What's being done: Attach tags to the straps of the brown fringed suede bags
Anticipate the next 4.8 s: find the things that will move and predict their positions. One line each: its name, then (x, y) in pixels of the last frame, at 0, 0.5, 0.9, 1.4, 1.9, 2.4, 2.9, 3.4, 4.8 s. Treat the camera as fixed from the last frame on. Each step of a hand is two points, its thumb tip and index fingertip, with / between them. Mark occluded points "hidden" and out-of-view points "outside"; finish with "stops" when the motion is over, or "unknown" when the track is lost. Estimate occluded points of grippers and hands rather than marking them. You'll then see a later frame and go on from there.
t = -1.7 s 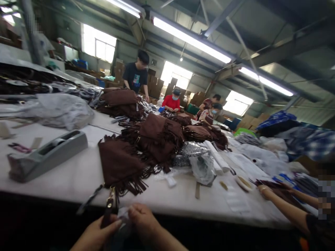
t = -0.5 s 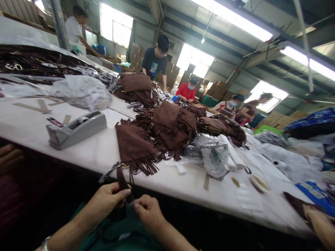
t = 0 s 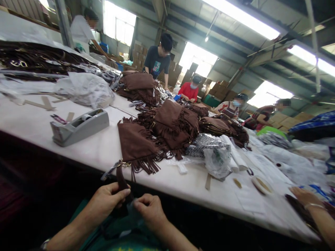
clear plastic strap sleeve: (132, 212) (133, 213) (132, 213) (132, 215) (133, 211) (131, 200) (130, 200) (125, 198) (114, 200)
left hand: (132, 190)/(130, 191) (131, 191)/(129, 193) (131, 192)/(131, 194) (136, 196)/(136, 198) unknown
right hand: (135, 205)/(133, 207) (135, 206)/(132, 207) (135, 207)/(132, 208) (132, 207)/(130, 205) (132, 199)/(132, 208) (131, 182)/(134, 195) (131, 174)/(134, 187) (129, 172)/(128, 185) (135, 182)/(130, 178)

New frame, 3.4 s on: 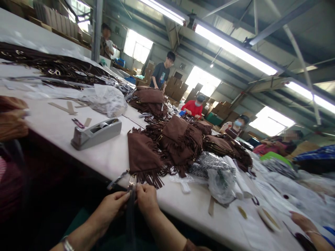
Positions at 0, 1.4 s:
clear plastic strap sleeve: (130, 211) (120, 212)
right hand: (136, 184)/(134, 197) (141, 196)/(136, 190)

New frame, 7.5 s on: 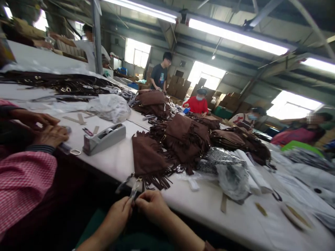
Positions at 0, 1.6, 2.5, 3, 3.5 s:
clear plastic strap sleeve: (132, 195) (133, 198) (128, 207) (132, 206) (140, 197)
left hand: (135, 197)/(133, 208) (131, 203)/(131, 212) (136, 197)/(135, 204) (136, 199)/(136, 208) (141, 203)/(140, 215)
right hand: (137, 202)/(135, 206) (136, 203)/(136, 207) (136, 195)/(138, 199) (133, 194)/(132, 200) (146, 199)/(140, 200)

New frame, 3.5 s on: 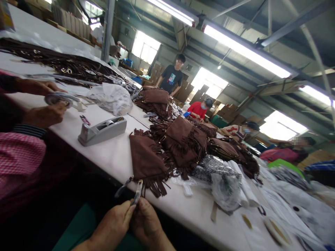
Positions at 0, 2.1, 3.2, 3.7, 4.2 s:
brown fringed suede bag: (147, 159) (173, 81) (166, 93) stops
brown fringed suede bag: (180, 131) (180, 131) (182, 132) (167, 159) (154, 161)
left hand: (137, 205)/(134, 217) (185, 91)/(181, 93) (174, 133)/(172, 132) (161, 165)/(155, 168) (152, 173)/(145, 174)

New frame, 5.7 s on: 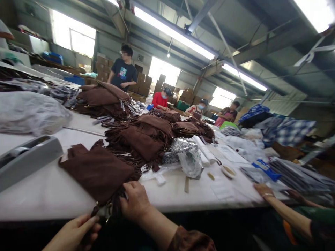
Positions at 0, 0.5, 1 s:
clear plastic strap sleeve: (149, 176) (158, 179) (161, 183)
right hand: (122, 201)/(122, 188) (163, 187)/(161, 182) (164, 190)/(161, 184)

